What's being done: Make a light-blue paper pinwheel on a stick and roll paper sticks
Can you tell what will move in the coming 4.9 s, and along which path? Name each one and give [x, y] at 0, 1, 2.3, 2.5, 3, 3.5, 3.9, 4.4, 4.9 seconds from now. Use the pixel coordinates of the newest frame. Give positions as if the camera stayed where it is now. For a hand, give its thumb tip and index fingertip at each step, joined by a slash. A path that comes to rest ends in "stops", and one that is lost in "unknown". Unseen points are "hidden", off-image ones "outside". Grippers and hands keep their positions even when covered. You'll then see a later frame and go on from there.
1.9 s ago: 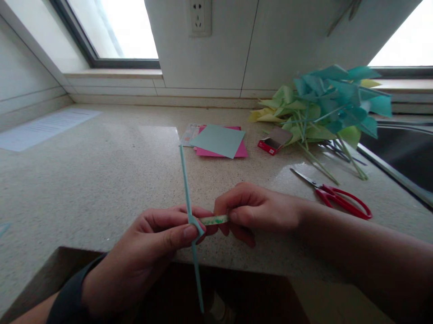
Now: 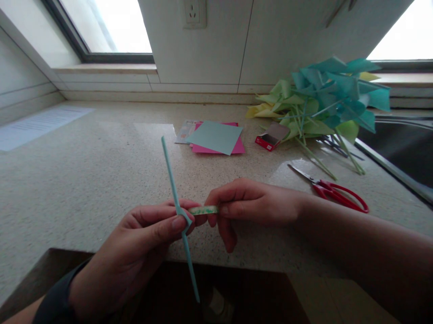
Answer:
light-blue rolled paper stick: [181, 219] [179, 217] [175, 210] [174, 209] [173, 211] [171, 209] [172, 205] [173, 208] [167, 211]
small clear tape roll: [203, 211] [204, 210] [199, 197] [199, 195] [198, 197] [197, 200] [200, 201] [201, 205] [196, 202]
left hand: [192, 217]/[197, 213] [191, 218]/[193, 215] [182, 206]/[190, 197] [181, 205]/[189, 198] [180, 204]/[189, 197] [179, 206]/[184, 201] [185, 212]/[186, 207] [188, 214]/[189, 210] [177, 209]/[178, 203]
right hand: [218, 215]/[215, 227] [220, 216]/[214, 226] [213, 206]/[204, 209] [214, 210]/[203, 209] [213, 209]/[204, 203] [213, 185]/[219, 186] [205, 198]/[213, 194] [207, 202]/[218, 198] [216, 184]/[220, 185]

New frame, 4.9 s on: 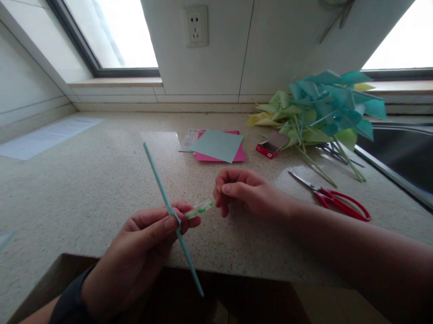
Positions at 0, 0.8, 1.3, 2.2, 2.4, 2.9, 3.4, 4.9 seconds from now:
light-blue rolled paper stick: [173, 219] [184, 220] [188, 216] [189, 216] [189, 216] [188, 218] [189, 220] [187, 223]
small clear tape roll: [200, 210] [218, 192] [208, 211] hidden hidden hidden hidden [216, 213]
left hand: [182, 217]/[183, 211] [189, 211]/[193, 211] [199, 215]/[203, 215] [200, 217]/[200, 220] [201, 219]/[201, 226] [198, 214]/[204, 219] [197, 215]/[201, 223] [200, 217]/[201, 227]
right hand: [218, 192]/[222, 194] [217, 194]/[218, 189] [217, 222]/[208, 222] [211, 227]/[205, 223] [212, 227]/[207, 224] [213, 221]/[208, 220] [213, 226]/[201, 223] [213, 222]/[199, 212]

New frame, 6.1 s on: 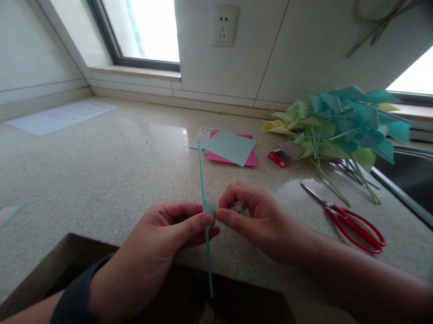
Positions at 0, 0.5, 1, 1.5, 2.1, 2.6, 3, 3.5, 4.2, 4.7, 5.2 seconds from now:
light-blue rolled paper stick: [206, 219] [205, 216] [210, 219] [213, 215] [213, 218] [210, 219] [212, 220] [215, 225] [219, 229] [220, 213] [216, 218]
left hand: [217, 216]/[218, 216] [216, 216]/[210, 211] [216, 217]/[216, 205] [223, 227]/[224, 206] [219, 225]/[218, 196] [226, 226]/[222, 193] [228, 227]/[227, 190] [229, 235]/[234, 196] [232, 242]/[238, 202] [228, 234]/[221, 223] [228, 229]/[231, 229]
right hand: [215, 214]/[221, 219] [213, 215]/[219, 220] [213, 214]/[217, 219] [211, 214]/[218, 217] [211, 215]/[221, 220] [214, 216]/[221, 223] [214, 216]/[216, 222] [213, 225]/[212, 237] [216, 234]/[210, 237] [213, 224]/[222, 221] [218, 218]/[217, 217]

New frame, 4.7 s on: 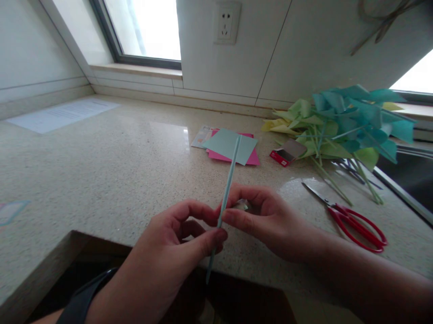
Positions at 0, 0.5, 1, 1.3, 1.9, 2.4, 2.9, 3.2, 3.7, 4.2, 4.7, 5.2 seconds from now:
light-blue rolled paper stick: [223, 212] [219, 216] [223, 216] [221, 214] [221, 217] [226, 205] [217, 217] [213, 217] [216, 215] [210, 218] [205, 222] [207, 239]
small clear tape roll: [240, 206] [235, 207] [237, 206] [236, 207] [236, 207] [241, 201] [237, 210] [235, 210] [240, 210] [236, 215] [235, 213] [244, 227]
left hand: [231, 232]/[224, 222] [231, 227]/[234, 227] [232, 230]/[236, 228] [233, 234]/[236, 231] [231, 229]/[238, 233] [229, 220]/[226, 216] [228, 219]/[221, 216] [223, 211]/[223, 214] [228, 214]/[229, 215] [221, 214]/[220, 219] [216, 214]/[213, 219] [222, 229]/[218, 232]
right hand: [216, 222]/[224, 220] [221, 216]/[220, 216] [221, 215]/[223, 221] [219, 216]/[221, 221] [223, 215]/[216, 222] [223, 211]/[225, 214] [222, 218]/[228, 210] [226, 214]/[228, 210] [226, 213]/[227, 213] [222, 217]/[226, 218] [218, 215]/[222, 213] [226, 223]/[226, 216]

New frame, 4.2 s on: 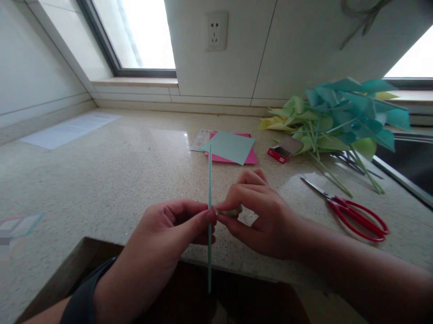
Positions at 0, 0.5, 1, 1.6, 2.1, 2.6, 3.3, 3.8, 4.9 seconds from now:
light-blue rolled paper stick: [210, 217] [205, 221] [208, 237] [210, 247] [209, 247] [207, 245] [206, 241] [203, 236] [199, 226]
small clear tape roll: [230, 212] [230, 211] [241, 223] [247, 244] [232, 241] stops
red-handled scissors: [341, 205] [341, 205] [341, 205] [341, 205] [341, 205] [338, 207] [347, 212] [306, 218] [248, 217]
left hand: [218, 212]/[219, 218] [214, 213]/[213, 218] [221, 226]/[218, 230] [225, 240]/[223, 238] [224, 238]/[221, 241] [220, 234]/[221, 239] [216, 230]/[218, 238] [217, 227]/[219, 216] [211, 219]/[214, 207]
right hand: [220, 216]/[224, 216] [217, 215]/[221, 213] [226, 221]/[226, 215] [237, 232]/[239, 232] [263, 215]/[259, 214] [337, 209]/[347, 214] [351, 221]/[365, 230] [318, 237]/[321, 224] [259, 218]/[267, 216]

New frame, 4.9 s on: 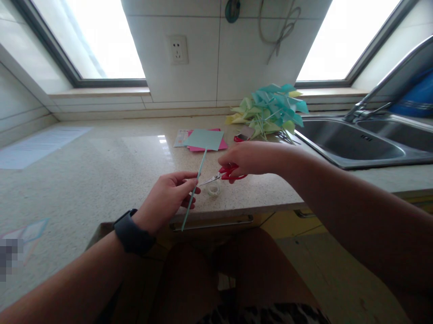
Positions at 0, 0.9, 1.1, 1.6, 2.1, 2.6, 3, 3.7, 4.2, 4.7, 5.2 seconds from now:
light-blue rolled paper stick: [194, 189] [195, 188] [198, 185] [198, 183] [204, 188] [209, 191] [214, 188] stops
red-handled scissors: [224, 176] [259, 161] [257, 159] [252, 159] stops
left hand: [202, 180]/[202, 177] [201, 178]/[202, 175] [200, 177]/[203, 173] [200, 176]/[203, 170] [207, 182]/[208, 173] [212, 191]/[212, 175] [216, 191]/[212, 184] [216, 188]/[214, 197] [214, 189]/[215, 197] [217, 190]/[218, 201] [217, 189]/[215, 199]
right hand: [232, 176]/[235, 172] [256, 166]/[265, 162] [255, 163]/[263, 163] [251, 163]/[256, 163] [250, 161]/[250, 161] [211, 185]/[209, 180] [213, 184]/[218, 189] [216, 182]/[216, 186] [216, 181]/[217, 187] [217, 184]/[217, 190] [217, 185]/[218, 188]

